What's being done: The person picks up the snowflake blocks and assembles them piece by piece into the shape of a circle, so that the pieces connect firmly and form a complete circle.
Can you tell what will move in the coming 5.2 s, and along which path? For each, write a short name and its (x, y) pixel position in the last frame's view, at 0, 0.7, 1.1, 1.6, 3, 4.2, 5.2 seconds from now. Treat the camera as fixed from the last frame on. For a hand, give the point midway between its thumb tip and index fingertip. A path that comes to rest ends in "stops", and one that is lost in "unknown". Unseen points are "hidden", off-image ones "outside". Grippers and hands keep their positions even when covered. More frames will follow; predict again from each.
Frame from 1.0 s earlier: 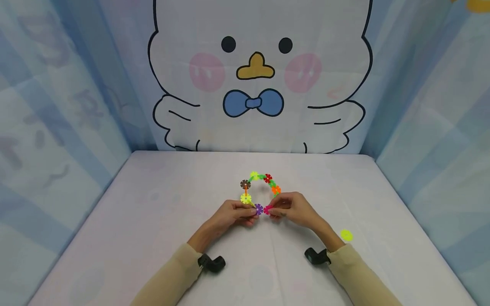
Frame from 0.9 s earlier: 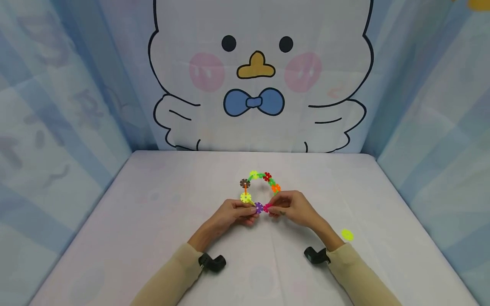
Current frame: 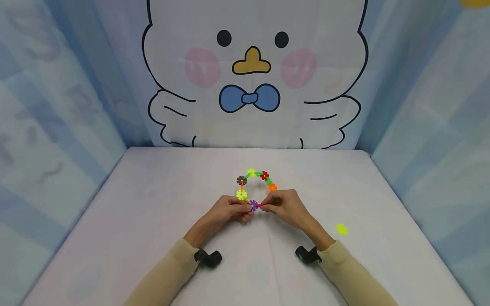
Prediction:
neon yellow snowflake block: (342, 229) (342, 229) (342, 229) (342, 228) (273, 205) (266, 207) (261, 208)
right hand: (263, 208) (263, 206) (293, 207) (342, 228) (273, 204) (268, 206) (276, 194)

